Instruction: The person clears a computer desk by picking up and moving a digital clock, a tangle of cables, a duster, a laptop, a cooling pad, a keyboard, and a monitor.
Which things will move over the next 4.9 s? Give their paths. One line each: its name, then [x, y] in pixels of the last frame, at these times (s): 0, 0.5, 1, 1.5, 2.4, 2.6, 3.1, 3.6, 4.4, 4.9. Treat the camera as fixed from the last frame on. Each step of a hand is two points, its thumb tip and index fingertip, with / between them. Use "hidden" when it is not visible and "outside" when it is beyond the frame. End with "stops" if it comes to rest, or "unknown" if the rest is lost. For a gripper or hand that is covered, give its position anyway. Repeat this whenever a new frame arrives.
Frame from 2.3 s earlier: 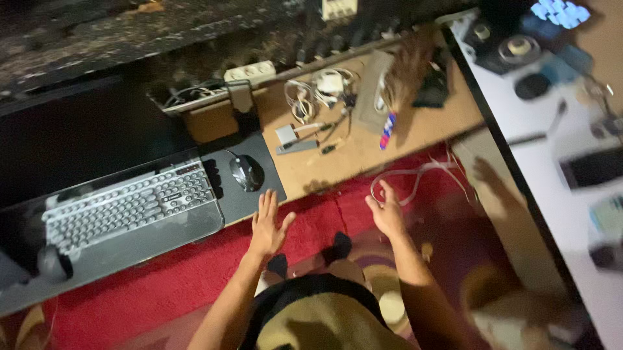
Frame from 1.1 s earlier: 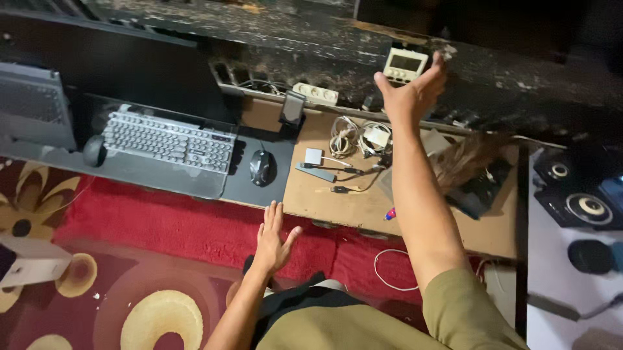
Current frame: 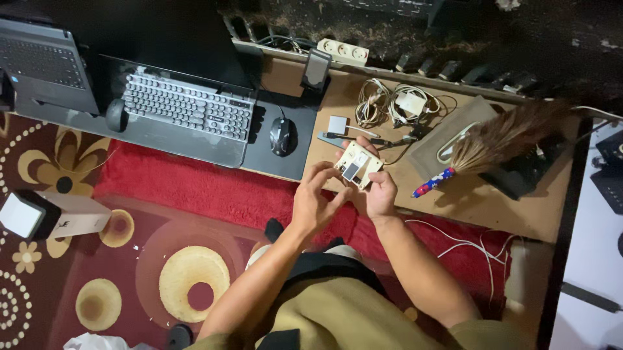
white digital clock: [358, 165] [356, 166] [358, 167] [361, 168] [431, 106] [485, 28] outside outside hidden hidden
brown feather duster with colorful handle: [492, 143] [492, 143] [492, 143] [492, 143] [492, 143] [492, 143] [492, 143] [492, 143] [499, 155] [382, 150]
left hand: [348, 192]/[339, 173] [350, 193]/[338, 170] [352, 192]/[342, 170] [356, 194]/[354, 176] [334, 193]/[331, 180] [339, 202]/[335, 190] [316, 210]/[313, 199] [324, 210]/[321, 199] [335, 205]/[329, 190] [327, 210]/[311, 182]
right hand: [374, 175]/[360, 138] [368, 181]/[363, 142] [368, 184]/[367, 144] [370, 185]/[369, 144] [419, 118]/[456, 87] [449, 33]/[517, 13] outside outside [452, 188]/[481, 180] [393, 208]/[403, 198]

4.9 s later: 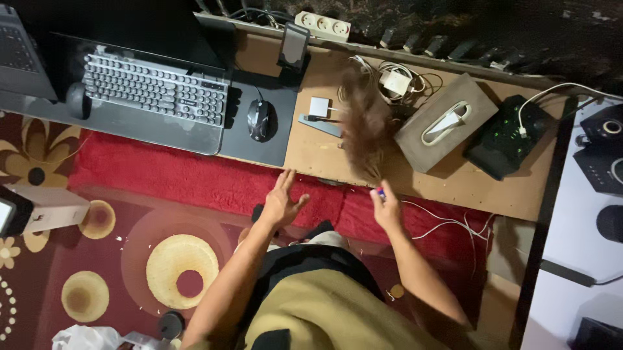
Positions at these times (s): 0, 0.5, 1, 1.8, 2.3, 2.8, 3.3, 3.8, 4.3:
brown feather duster with colorful handle: [364, 131] [331, 141] [363, 113] [516, 118] stops
tangle of cables and adapters: [387, 92] [387, 92] [387, 92] [387, 92] [354, 90] [332, 103] [332, 106] [327, 107] [313, 120]
left hand: [307, 196]/[290, 167] [283, 204]/[265, 180] [260, 207]/[251, 188] [357, 151]/[321, 137] [359, 134]/[326, 134] [348, 126]/[330, 130] [346, 123]/[337, 130] [342, 114]/[328, 121] [332, 121]/[320, 121]
right hand: [376, 191]/[386, 180] [360, 198]/[367, 185] [356, 184]/[365, 174] [418, 128]/[434, 96] [363, 115]/[368, 67] [353, 126]/[342, 92] [350, 125]/[337, 94] [351, 121]/[337, 94] [342, 132]/[325, 110]

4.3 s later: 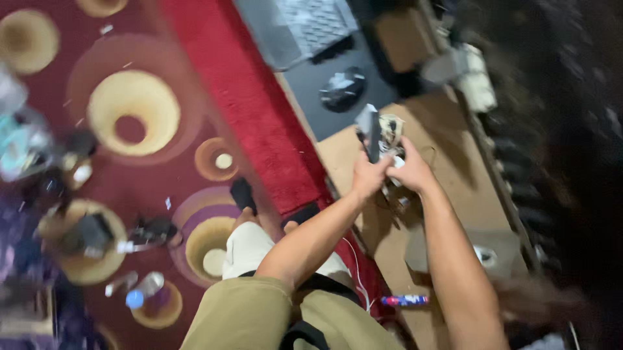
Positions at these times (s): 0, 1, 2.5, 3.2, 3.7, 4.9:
tangle of cables and adapters: [384, 141] [10, 219] [107, 188] stops
left hand: [392, 154]/[380, 141] [27, 223]/[21, 216] [113, 205]/[111, 212] [48, 211]/[58, 205] [154, 188]/[163, 180] [356, 169]/[356, 168]
right hand: [387, 169]/[394, 137] [51, 228]/[41, 200] [116, 177]/[97, 168] [104, 184]/[110, 175] [252, 214]/[264, 207] [373, 180]/[379, 179]

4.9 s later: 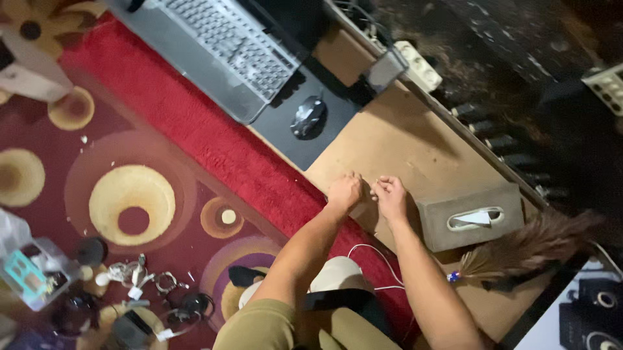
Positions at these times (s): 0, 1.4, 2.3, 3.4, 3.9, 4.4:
brown feather duster with colorful handle: [516, 251] hidden hidden [514, 255] [451, 204] [376, 165]
left hand: [356, 180]/[355, 179] [154, 334]/[159, 329] [144, 321]/[149, 318] [311, 212]/[312, 208] [330, 129]/[329, 129] [362, 86]/[365, 91]
right hand: [375, 184]/[380, 181] [159, 269]/[159, 269] [157, 259]/[153, 258] [445, 266]/[457, 269] [399, 249]/[404, 254] [375, 217]/[385, 211]

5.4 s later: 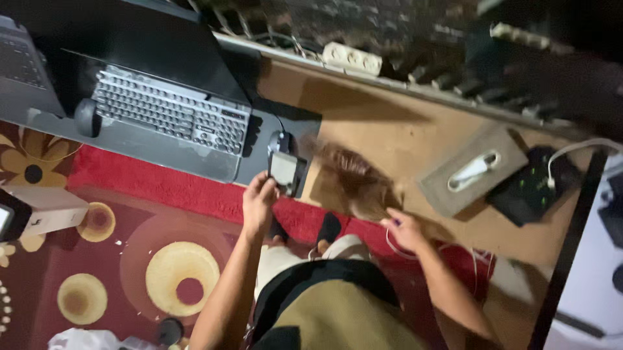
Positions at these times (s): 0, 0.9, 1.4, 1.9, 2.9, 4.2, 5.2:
brown feather duster with colorful handle: [356, 183] [357, 190] [366, 201] [259, 133] [191, 9] [90, 22] [172, 124]
black phone stand: [284, 171] [297, 130] [329, 94] stops
left hand: [272, 181]/[275, 174] [288, 145]/[286, 138] [318, 107]/[318, 106] [229, 195]/[228, 189] [151, 195]/[135, 180] [115, 130]/[102, 116] [113, 135]/[94, 110]
right hand: [383, 221]/[391, 209] [387, 217]/[391, 208] [394, 248]/[395, 238] [329, 134]/[318, 126] [245, 97]/[249, 85] [159, 73]/[158, 57] [214, 146]/[220, 133]

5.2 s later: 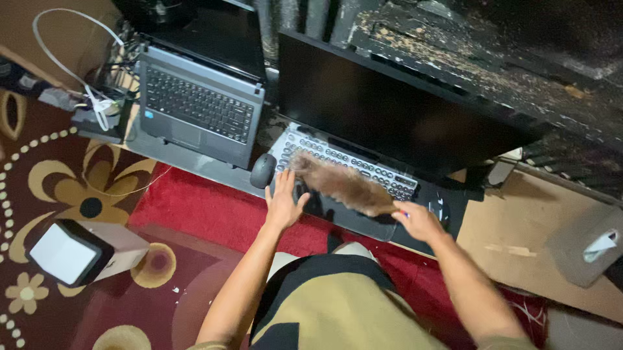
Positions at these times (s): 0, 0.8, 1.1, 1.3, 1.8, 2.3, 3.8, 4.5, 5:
brown feather duster with colorful handle: [346, 187] [363, 195] [392, 201] [423, 213] [440, 202] [451, 211] [486, 246] [453, 214] [451, 209]
glossy black wired gaming mouse: [438, 209] [438, 209] [438, 209] [438, 209] [438, 209] [438, 209] [438, 209] [426, 213] [424, 227]
left hand: [308, 195]/[291, 170] [311, 204]/[294, 178] [300, 206]/[282, 182] [305, 206]/[287, 182] [320, 203]/[305, 178] [325, 203]/[310, 178] [437, 245]/[416, 208] [429, 225]/[421, 212] [428, 239]/[417, 224]
right hand: [395, 212]/[397, 199] [392, 238]/[397, 230] [412, 247]/[420, 241] [432, 256]/[437, 250] [468, 238]/[472, 229] [468, 245]/[474, 237] [497, 308]/[506, 301] [497, 254]/[486, 239] [493, 236]/[487, 225]

